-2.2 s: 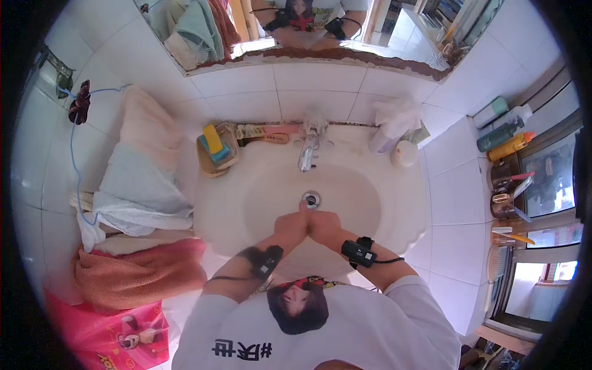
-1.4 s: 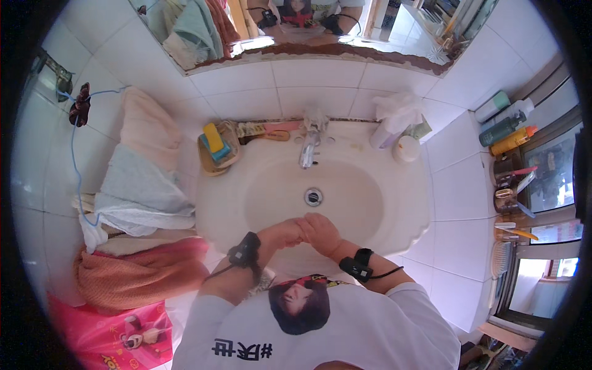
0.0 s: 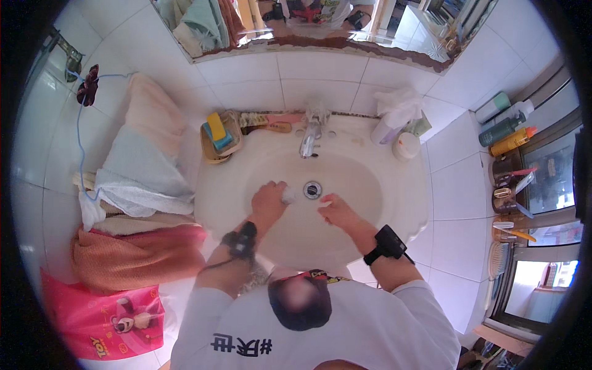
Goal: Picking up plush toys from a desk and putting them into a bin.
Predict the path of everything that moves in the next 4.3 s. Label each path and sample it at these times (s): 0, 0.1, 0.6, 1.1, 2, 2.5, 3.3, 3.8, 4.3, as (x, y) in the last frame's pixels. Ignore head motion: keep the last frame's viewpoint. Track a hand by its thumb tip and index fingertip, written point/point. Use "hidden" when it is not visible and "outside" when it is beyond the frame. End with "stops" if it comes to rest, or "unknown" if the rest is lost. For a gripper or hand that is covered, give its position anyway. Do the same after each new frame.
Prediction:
white cleaning cloth: (288, 194) (282, 191) (289, 214) (309, 214) (321, 202) (365, 225) (396, 347) outside outside
left hand: (289, 201)/(285, 189) (285, 197)/(278, 178) (289, 224)/(284, 207) (314, 228)/(302, 209) (280, 184)/(274, 179) (274, 206)/(285, 202) (409, 337)/(427, 333) outside outside
right hand: (317, 211)/(318, 204) (326, 202)/(328, 190) (329, 218)/(329, 203) (325, 215)/(323, 211) (360, 207)/(359, 200) (387, 207)/(359, 193) outside outside outside

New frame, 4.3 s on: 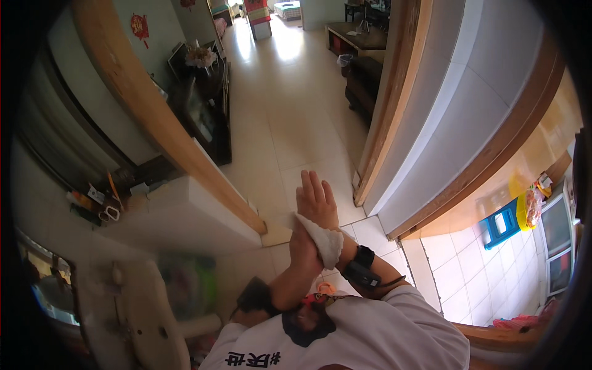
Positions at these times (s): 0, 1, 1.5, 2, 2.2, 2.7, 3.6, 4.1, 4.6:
white cleaning cloth: (324, 240) (313, 217) (282, 241) (257, 248) (292, 239) (306, 243) (312, 245) (250, 219) (270, 211)
left hand: (299, 216)/(312, 210) (283, 278)/(317, 218) (274, 180)/(280, 166) (278, 167)/(269, 154) (301, 178)/(297, 175) (307, 213)/(310, 194) (292, 271)/(294, 226) (239, 203)/(261, 204) (276, 177)/(287, 187)
right hand: (300, 199)/(301, 186) (315, 209)/(300, 190) (298, 228)/(282, 209) (272, 240)/(269, 222) (293, 229)/(284, 218) (297, 217)/(300, 199) (296, 243)/(290, 224) (302, 245)/(287, 232) (377, 277)/(374, 276)

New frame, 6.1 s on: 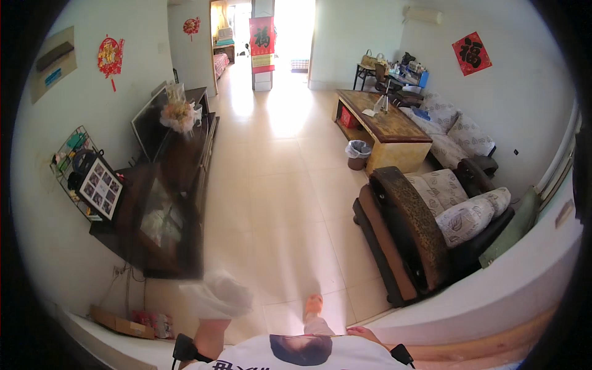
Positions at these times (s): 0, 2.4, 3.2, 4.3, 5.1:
white cleaning cloth: (218, 296) (214, 89) (222, 71) (222, 63) (222, 63)
left hand: (191, 285)/(219, 275) (209, 87)/(214, 87) (217, 68)/(220, 70) (219, 62)/(223, 63) (223, 62)/(221, 64)
right hand: (347, 331)/(346, 330) (300, 131)/(301, 134) (277, 98)/(278, 99) (266, 86)/(267, 87) (249, 77)/(250, 78)

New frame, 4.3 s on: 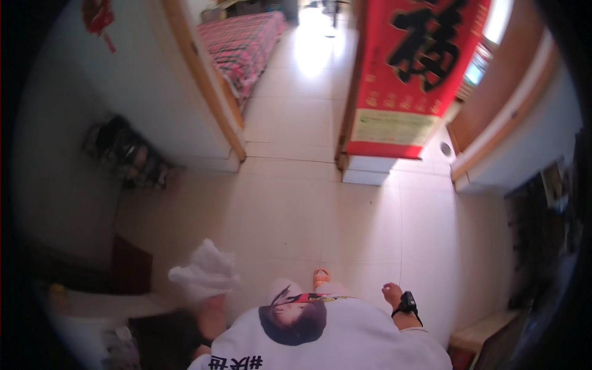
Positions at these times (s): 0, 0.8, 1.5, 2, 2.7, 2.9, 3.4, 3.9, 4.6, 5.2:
white cleaning cloth: (205, 272) (238, 122) (254, 90) (275, 47) (282, 29) (280, 26) (297, 8) (297, 5) outside outside
left hand: (192, 259)/(214, 252) (240, 125)/(233, 127) (256, 89)/(250, 90) (275, 46)/(272, 47) (278, 27)/(278, 28) (279, 24)/(278, 26) (294, 7)/(294, 8) (293, 4)/(292, 5) outside outside
right hand: (385, 289)/(386, 288) (341, 183)/(343, 185) (318, 90)/(320, 93) (324, 68)/(324, 70) (327, 45)/(328, 47) (323, 44)/(324, 46) (336, 37)/(337, 39) (336, 24)/(337, 26) (307, 3)/(309, 5) outside

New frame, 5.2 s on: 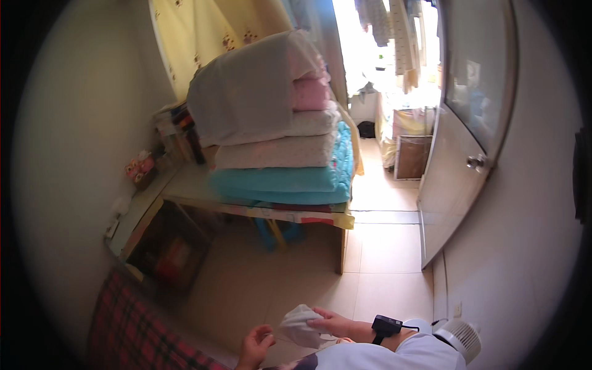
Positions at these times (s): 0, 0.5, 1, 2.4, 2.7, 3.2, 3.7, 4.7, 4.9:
white cleaning cloth: (300, 326) (230, 290) (178, 245) (205, 168) (197, 171) (186, 176) (186, 176) (186, 176) hidden
left hand: (271, 337)/(270, 327) (244, 303)/(242, 295) (189, 264)/(200, 263) (136, 244)/(129, 241) (139, 247)/(131, 246) (138, 256)/(132, 251) (135, 258)/(134, 257) (94, 190)/(98, 185) (96, 179)/(104, 170)
right hand: (308, 322)/(303, 314) (260, 300)/(254, 287) (209, 264)/(210, 258) (221, 175)/(232, 171) (207, 189)/(214, 180) (187, 207)/(194, 189) (186, 208)/(193, 190) (189, 206)/(194, 188) (185, 198)/(192, 187)

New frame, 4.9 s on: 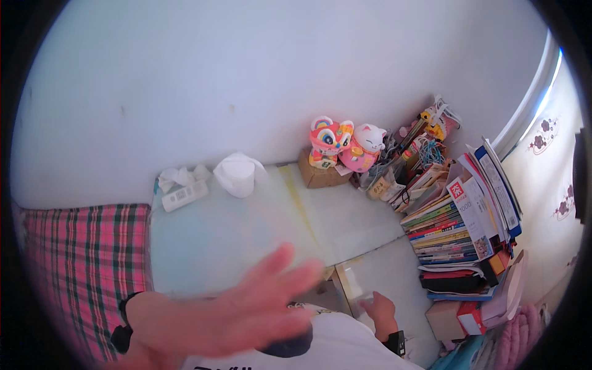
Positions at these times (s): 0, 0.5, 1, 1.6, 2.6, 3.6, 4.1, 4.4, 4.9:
colorful lion dance figurine: (328, 142) (328, 142) (328, 142) (328, 142) (326, 142) (293, 199) (264, 230) (250, 245) (234, 233)
left hand: outside/(287, 313) outside outside (167, 291)/(166, 282) (159, 340)/(161, 334) (262, 253)/(234, 212) (277, 281)/(231, 234) (267, 295)/(215, 255) (213, 296)/(159, 261)
right hand: (357, 310)/(378, 295) (355, 286)/(367, 274) (352, 282)/(362, 270) (343, 156)/(352, 148) (331, 137)/(341, 121) (326, 180)/(303, 171) unknown

